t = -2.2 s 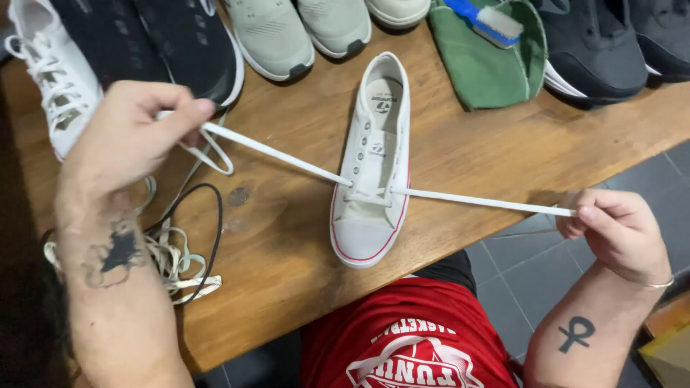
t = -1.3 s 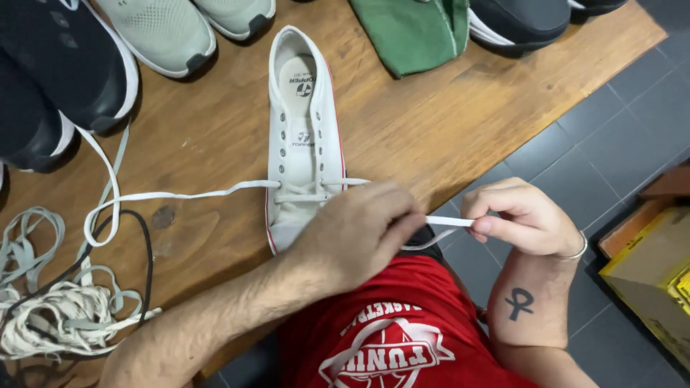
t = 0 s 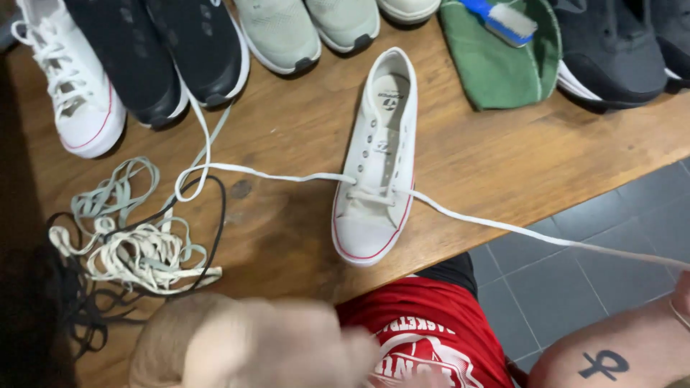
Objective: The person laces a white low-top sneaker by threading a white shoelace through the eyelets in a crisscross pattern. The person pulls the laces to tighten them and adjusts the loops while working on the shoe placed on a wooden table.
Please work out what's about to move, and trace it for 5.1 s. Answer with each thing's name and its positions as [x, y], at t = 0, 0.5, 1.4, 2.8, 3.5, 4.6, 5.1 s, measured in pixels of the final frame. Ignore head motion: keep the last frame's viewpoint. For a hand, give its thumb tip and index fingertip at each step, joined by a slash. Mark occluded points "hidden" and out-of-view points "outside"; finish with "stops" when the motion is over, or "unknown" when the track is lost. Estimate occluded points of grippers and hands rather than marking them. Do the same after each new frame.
white shoelace: [392, 180] [348, 200] [370, 206] [365, 196] [365, 194] [362, 200] [362, 201]
fully laced white sneaker with red trim: [70, 78] [70, 78] [70, 78] [70, 78] [70, 78] [70, 78] [51, 76]
left hand: outside/[320, 385] [347, 383]/[370, 353] [335, 168]/[346, 165] [353, 187]/[342, 164] [363, 187]/[339, 151] [250, 117]/[238, 85] [62, 121]/[78, 136]

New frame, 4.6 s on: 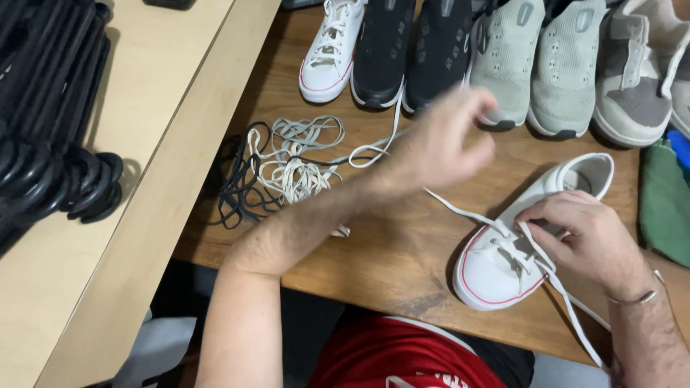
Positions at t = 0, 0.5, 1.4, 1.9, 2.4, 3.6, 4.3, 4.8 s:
white low-top sneaker with red trim: [526, 234] [522, 235] [525, 239] [526, 238] [527, 239] [527, 235] [538, 223] [547, 221]
white shoelace: [526, 250] [521, 249] [523, 249] [523, 247] [523, 248] [517, 242] [514, 236] [512, 236]
fully laced white sneaker with red trim: [330, 45] [329, 38] [321, 9] [325, 16] [326, 17] [330, 33] [332, 35] [347, 39]
left hand: [486, 138]/[496, 113] [317, 68]/[310, 82] [322, 87]/[311, 69] [323, 87]/[312, 70] [323, 85]/[313, 70] [319, 81]/[317, 75] [313, 62]/[309, 74] [486, 171]/[499, 155]
right hand: [523, 227]/[521, 224] [517, 224]/[514, 221] [523, 227]/[519, 225] [525, 229]/[521, 224] [526, 229]/[521, 225] [525, 224]/[520, 223] [525, 217]/[526, 211] [530, 212]/[530, 208]

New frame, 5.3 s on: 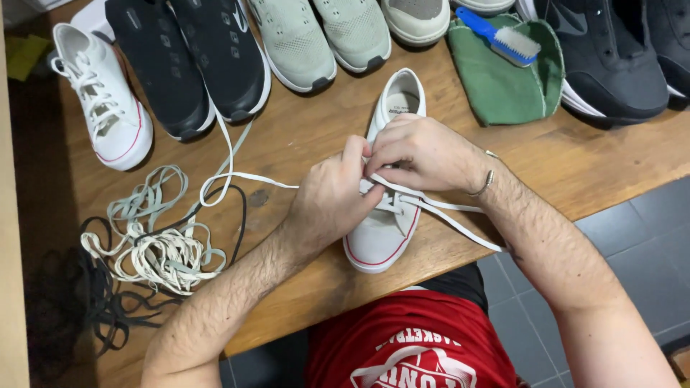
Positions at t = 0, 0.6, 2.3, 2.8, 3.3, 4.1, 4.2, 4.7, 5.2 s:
left hand: [379, 186]/[364, 157] [360, 183]/[359, 146] [360, 192]/[359, 182] [360, 193]/[360, 182] [366, 197]/[366, 179] [351, 175]/[367, 165] [357, 170]/[369, 165] [357, 165]/[368, 163] [355, 170]/[368, 160]
right hand: [372, 176]/[370, 177] [369, 179]/[383, 177] [614, 152]/[626, 151] unknown

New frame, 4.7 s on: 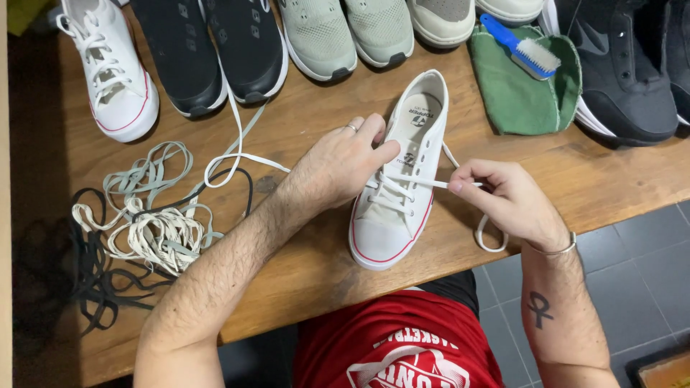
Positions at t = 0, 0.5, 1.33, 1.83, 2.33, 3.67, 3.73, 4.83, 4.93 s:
white shoelace: [405, 181] [406, 184] [406, 180] [406, 177] [406, 173] [412, 172] [412, 169] [428, 193] [427, 192]
left hand: [373, 155]/[385, 154] [371, 160]/[385, 151] [364, 163]/[380, 159] [366, 158]/[387, 160] [360, 155]/[397, 131] [393, 170]/[389, 158] [404, 188]/[399, 168] [441, 218]/[429, 223] [439, 213]/[429, 218]
right hand: [454, 185]/[454, 195] [469, 187]/[477, 208] [581, 181]/[579, 193] unknown

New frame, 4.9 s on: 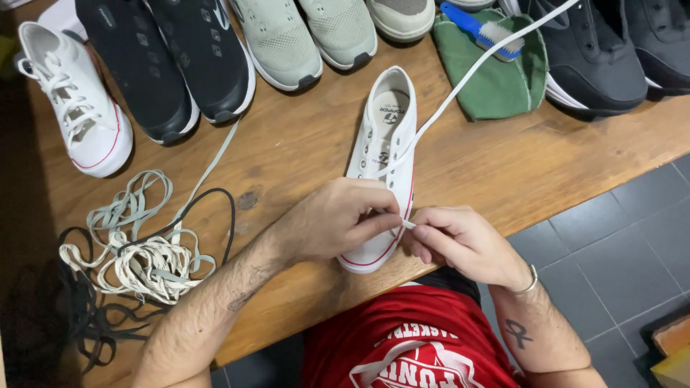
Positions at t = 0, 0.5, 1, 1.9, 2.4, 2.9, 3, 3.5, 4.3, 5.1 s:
white shoelace: [392, 199] [380, 190] [389, 186] [383, 185] [378, 197] [378, 198] [376, 198] [376, 195] [397, 187] [393, 185]
left hand: [404, 220]/[396, 226] [356, 184]/[352, 197] [354, 176]/[348, 190] [320, 165]/[327, 169] [245, 221]/[246, 222] [325, 264]/[317, 271] [323, 252]/[310, 264] [412, 332]/[408, 338] [378, 186]/[382, 177] [377, 182]/[377, 165]
right hand: [413, 224]/[409, 252] [552, 215]/[539, 234] [541, 217]/[526, 237] [508, 225]/[494, 241] [510, 234]/[491, 236] [435, 210]/[431, 214] [431, 210]/[429, 217] [411, 194]/[403, 192] [402, 191]/[406, 181] [395, 199]/[394, 177]

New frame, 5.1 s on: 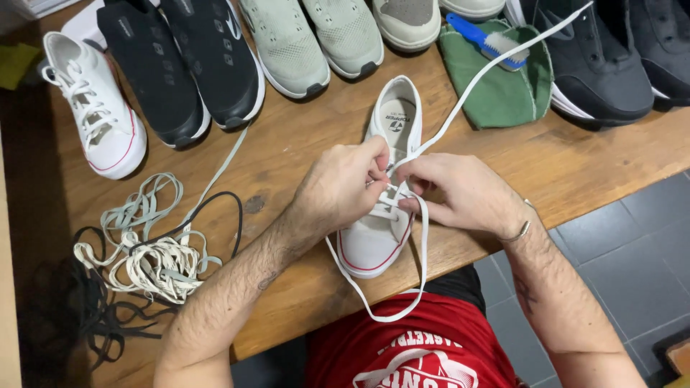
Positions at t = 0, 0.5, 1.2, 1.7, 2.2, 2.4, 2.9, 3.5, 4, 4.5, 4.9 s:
white shoelace: [397, 189] [383, 180] [377, 187] [370, 188] [374, 186] [372, 188] [371, 188] [369, 190] [374, 188] [380, 188] [373, 188]
left hand: [381, 186]/[382, 169] [257, 106]/[240, 98] [350, 262]/[341, 201] [355, 264]/[337, 212] [344, 239]/[338, 232] [338, 236]/[336, 239] [326, 238]/[328, 225] [336, 246]/[335, 237] [344, 179]/[346, 169] [374, 171]/[353, 183] [352, 154]/[338, 171]
right hand: [399, 203]/[398, 181] [400, 192]/[405, 180] [395, 245]/[392, 236] [373, 275]/[380, 257] [371, 274]/[377, 267] [371, 275]/[368, 272] [384, 265]/[374, 275] [374, 281]/[368, 281] [417, 254]/[408, 252] [394, 205]/[388, 178] [389, 216]/[382, 181]

